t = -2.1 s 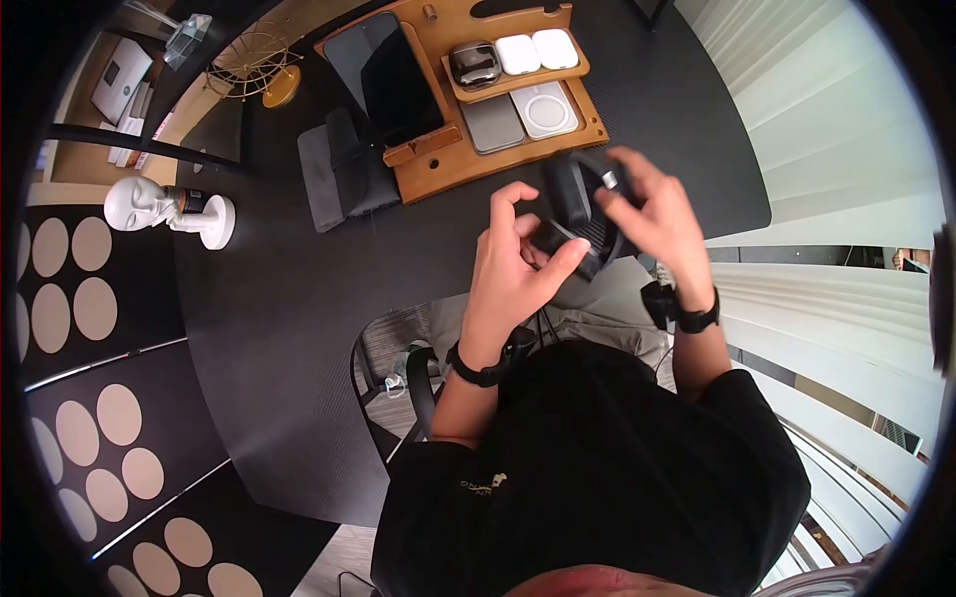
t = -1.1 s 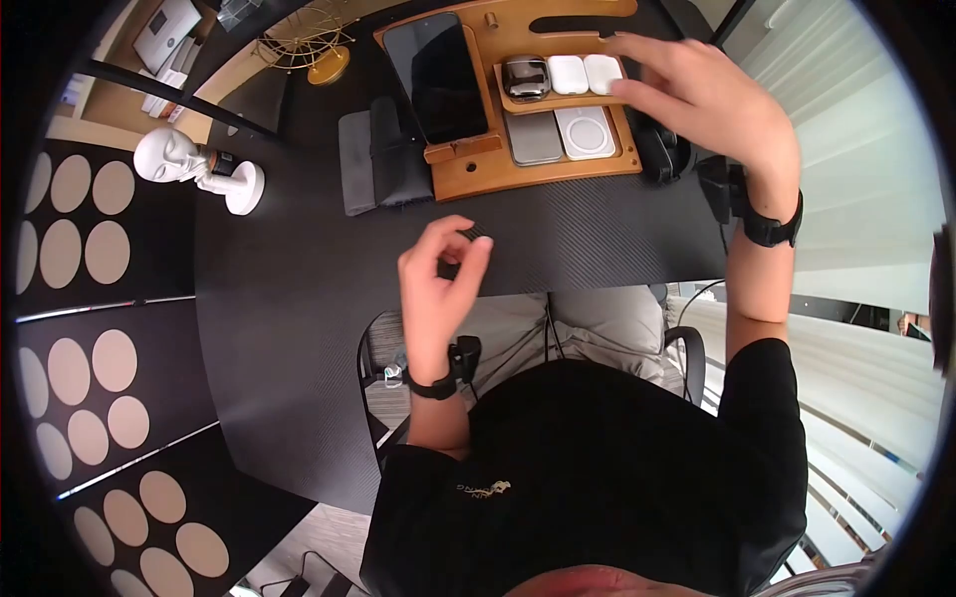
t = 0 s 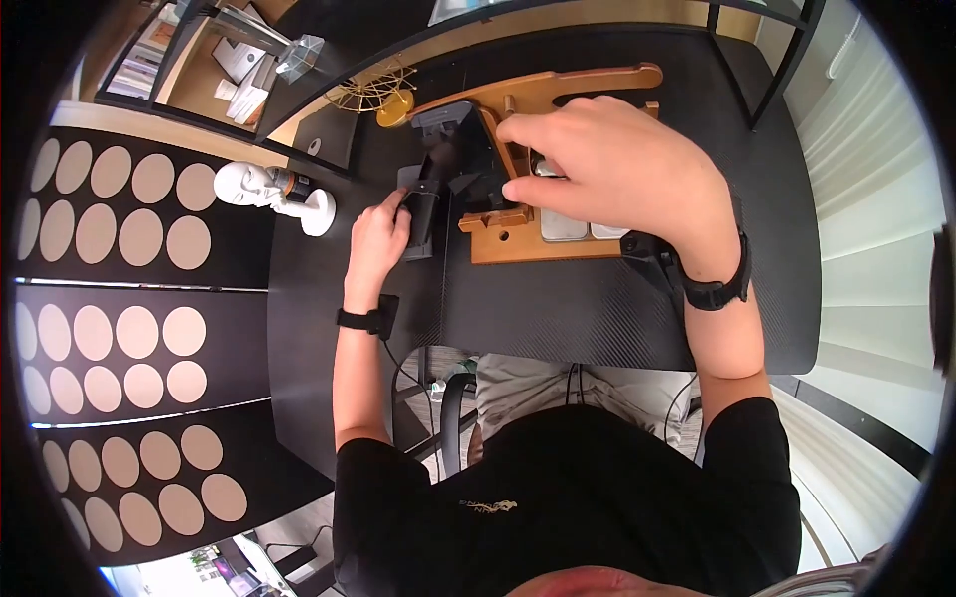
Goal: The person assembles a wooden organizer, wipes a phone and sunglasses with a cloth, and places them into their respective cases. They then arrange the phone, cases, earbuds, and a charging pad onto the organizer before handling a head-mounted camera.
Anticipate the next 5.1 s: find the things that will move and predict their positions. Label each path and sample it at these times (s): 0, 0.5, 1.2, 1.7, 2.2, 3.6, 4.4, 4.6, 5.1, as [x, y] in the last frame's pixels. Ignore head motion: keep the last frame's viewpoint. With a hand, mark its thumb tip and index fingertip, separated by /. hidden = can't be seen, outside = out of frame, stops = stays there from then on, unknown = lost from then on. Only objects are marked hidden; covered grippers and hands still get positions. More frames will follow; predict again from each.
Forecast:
black leather glasses case: [423, 212] [403, 320] [434, 298] [448, 313] [486, 303] [503, 307] [512, 281] [508, 286] [456, 303]
black sunglasses: hidden hidden hidden hidden hidden [504, 317] [385, 307] [385, 297] [400, 335]
left hand: [404, 210]/[406, 189] [394, 281]/[400, 252] [410, 324]/[401, 241] [451, 332]/[396, 258] [456, 307]/[387, 256] [478, 275]/[478, 268] [373, 302]/[374, 306] [368, 299]/[367, 296] [453, 286]/[418, 240]
right hand: [520, 183]/[526, 147] [440, 300]/[415, 255] [477, 310]/[455, 248] [491, 284]/[477, 251] [479, 217]/[492, 209] [482, 245]/[491, 237] [512, 202]/[518, 199] [509, 206]/[512, 203] [472, 214]/[473, 201]

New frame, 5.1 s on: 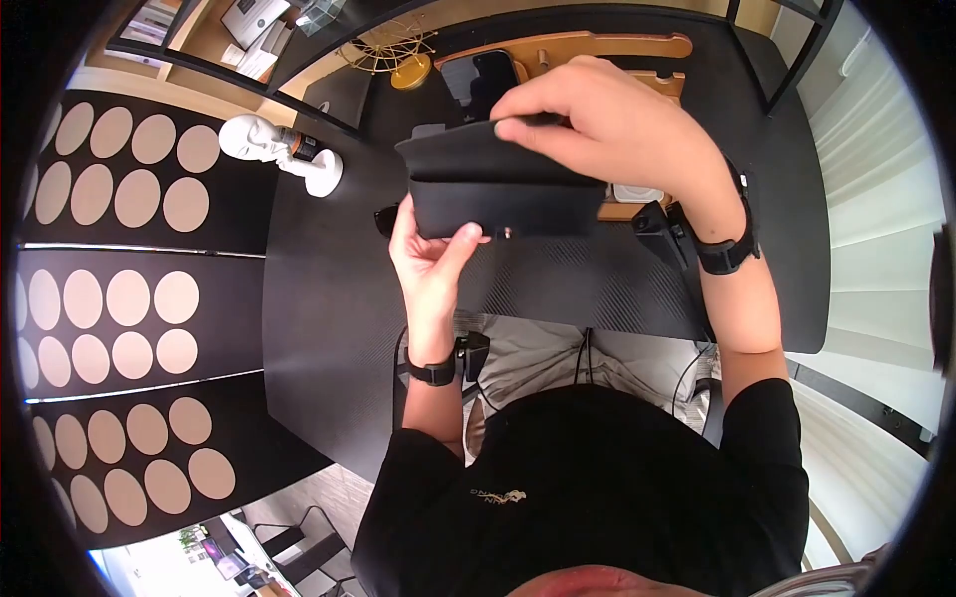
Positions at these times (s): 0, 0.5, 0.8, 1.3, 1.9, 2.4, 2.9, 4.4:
black leather glasses case: [505, 194] [485, 195] [514, 236] [392, 160] [480, 160] stops
gray glasses case: [429, 133] [429, 133] [429, 133] [429, 133] [434, 167] [430, 156] [366, 128] [484, 216]
left hand: [476, 226]/[440, 178] [456, 209]/[433, 183] [460, 248]/[457, 186] [369, 185]/[357, 180] [427, 170]/[409, 157] [431, 181]/[405, 136] [358, 149]/[341, 127] [432, 251]/[376, 190]
right hand: [511, 133]/[510, 125] [506, 204]/[483, 156] [523, 218]/[468, 175] [539, 167]/[515, 100] [562, 168]/[540, 95] [565, 169]/[552, 109] [560, 164]/[544, 101] [525, 214]/[504, 159]

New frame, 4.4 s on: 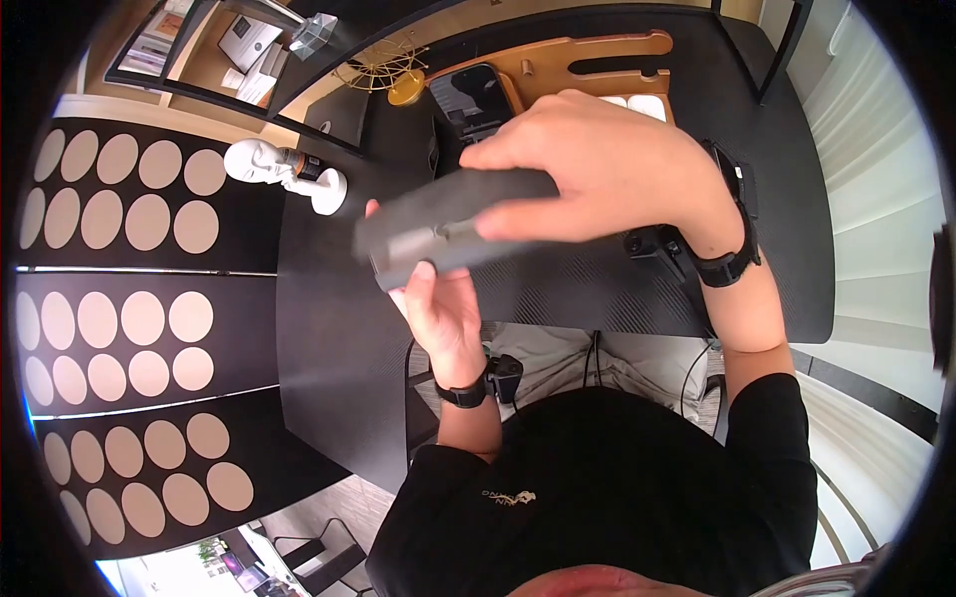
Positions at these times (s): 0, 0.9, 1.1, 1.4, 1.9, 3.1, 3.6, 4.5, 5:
gray glasses case: [456, 227] [519, 178] [530, 163] [503, 185] [470, 214] [402, 164] [417, 171] stops
cream cleaning cloth: hidden [436, 223] [386, 254] [393, 260] stops
black smartphone: [474, 107] [474, 107] [474, 107] [474, 107] [474, 107] [474, 107] [474, 107] [486, 120] [478, 159]
left hand: [424, 263]/[372, 208] [421, 234]/[409, 220] [380, 261]/[363, 241] [414, 241]/[380, 210] [418, 243]/[417, 206] [385, 188]/[373, 176] [407, 190]/[390, 175] [474, 114]/[429, 70] [453, 173]/[437, 153]
right hand: [508, 223]/[486, 171] [514, 125]/[533, 124] [523, 112]/[541, 114] [507, 138]/[522, 133] [483, 202]/[464, 155] [540, 177]/[516, 110] [545, 172]/[518, 104] stops

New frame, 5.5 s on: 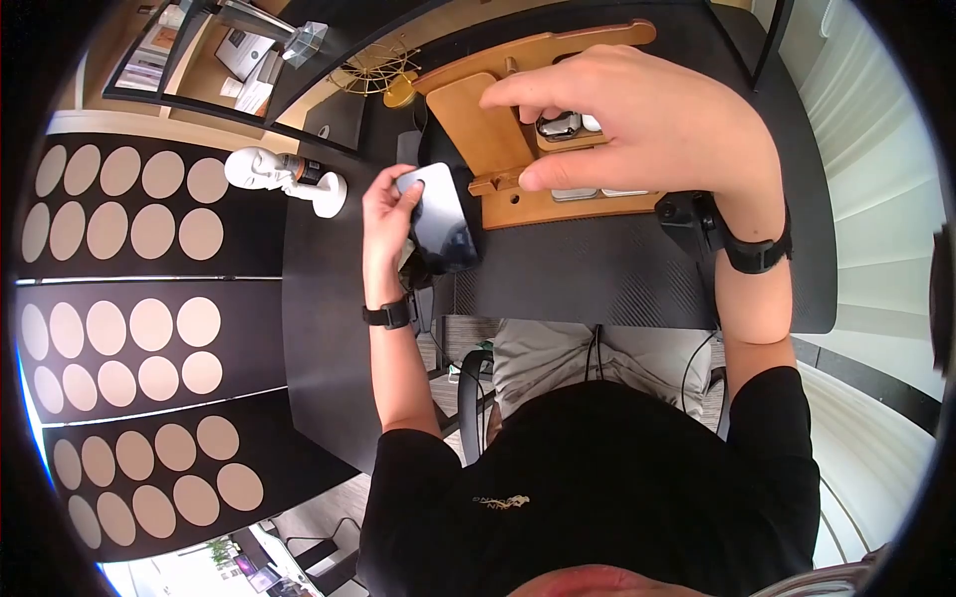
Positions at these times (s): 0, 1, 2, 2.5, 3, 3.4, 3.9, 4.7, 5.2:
wooden phone stand board: [481, 125] [481, 125] [527, 166] [534, 179] [547, 165] [565, 163] [566, 165] [557, 220] [563, 263]
small wooden ledge piece: [499, 182] [499, 182] [503, 219] [502, 227] [515, 250] [494, 265] [479, 256] stops
left hand: [421, 183]/[417, 167] [478, 204]/[455, 168] [501, 224]/[475, 178] [491, 221]/[471, 195] [497, 243]/[481, 219] [486, 260]/[482, 238] [471, 252]/[469, 223] [538, 270]/[527, 188] [542, 304]/[564, 252]
right hand: [527, 167]/[496, 95] [527, 166]/[498, 100] [513, 132]/[487, 112] [521, 120]/[500, 100] [535, 120]/[518, 104] [538, 118]/[514, 91] [547, 123]/[519, 95] [494, 133]/[496, 102] [556, 133]/[550, 96]

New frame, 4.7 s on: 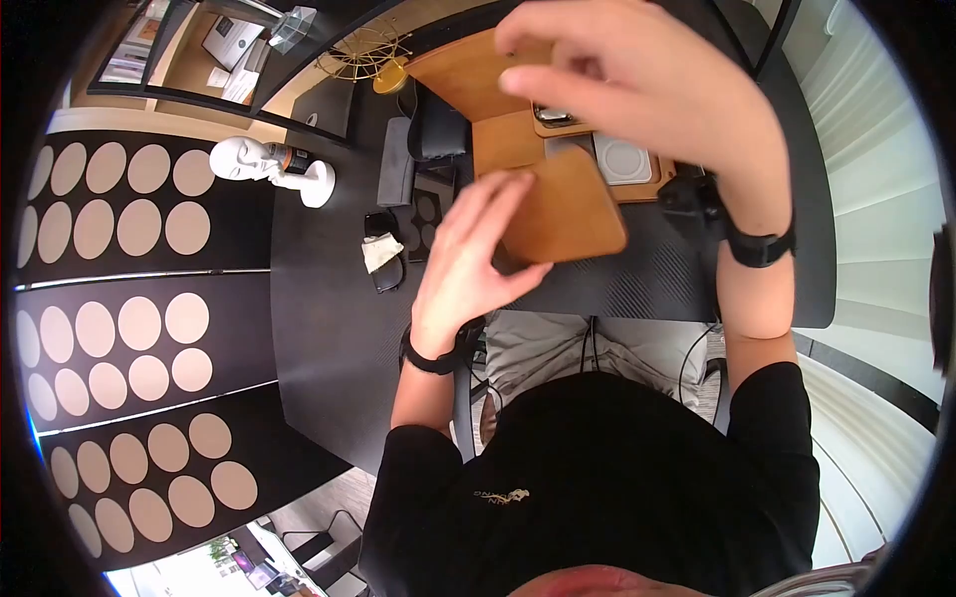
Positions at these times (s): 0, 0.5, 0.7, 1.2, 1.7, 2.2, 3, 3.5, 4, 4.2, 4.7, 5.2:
wooden phone stand board: [556, 209] [560, 253] [556, 251] [547, 242] stops
silver earbud case: [554, 112] [554, 112] [554, 112] [545, 109] [524, 127] [486, 222] [542, 244] [534, 247] [549, 255] [568, 249] [703, 183] hidden
silver earbud: hidden hidden hidden hidden hidden hidden [712, 226] [717, 160] [673, 149] stops
left hand: [536, 261]/[526, 176] [538, 295]/[562, 242] [536, 293]/[558, 244] [528, 285]/[545, 237] [493, 188]/[487, 157] [457, 221]/[500, 200] [515, 234]/[550, 238] [509, 235]/[540, 241] [538, 249]/[569, 233] [538, 251]/[576, 224] [554, 261]/[579, 235] [550, 258]/[577, 242]
right hand: [500, 114]/[500, 82] [565, 117]/[557, 78] [534, 103]/[529, 67] [551, 116]/[542, 87] [539, 129]/[530, 106] [479, 218]/[473, 194] [702, 240]/[711, 222] [708, 173]/[719, 153] [539, 289]/[540, 237] [563, 274]/[566, 226] [688, 201]/[699, 160] [595, 115]/[598, 81]

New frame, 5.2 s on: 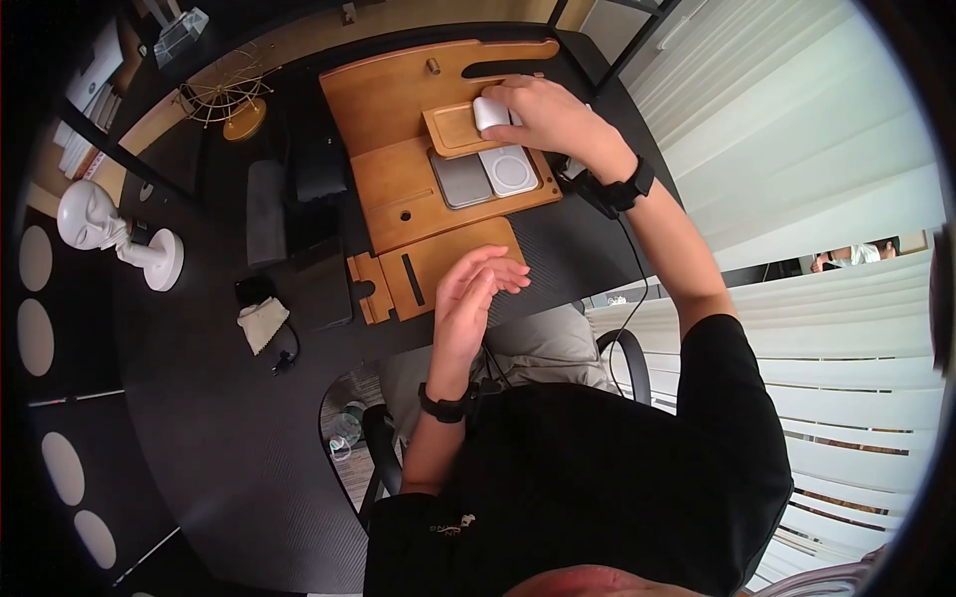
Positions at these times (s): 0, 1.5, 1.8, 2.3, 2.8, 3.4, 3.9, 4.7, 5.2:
white earbud case: [491, 113] [521, 262] [521, 266] [532, 264] [522, 263] [522, 263] [522, 262] [525, 255] [605, 172]
white earbud: hidden hidden hidden [547, 246] [539, 248] [567, 187] [550, 142] [558, 140] [558, 140]
left hand: [485, 269]/[506, 248] [510, 270]/[524, 251] [507, 270]/[524, 256] [520, 276]/[529, 252] [508, 271]/[522, 249] [504, 272]/[520, 251] [504, 272]/[520, 251] [510, 272]/[518, 248] [522, 277]/[532, 255]
right hand: [494, 133]/[494, 103] [536, 246]/[534, 228] [535, 252]/[531, 237] [549, 235]/[544, 228] [547, 253]/[538, 244] [583, 182]/[579, 177] [564, 142]/[561, 134] [530, 268]/[532, 234] [607, 170]/[612, 163]

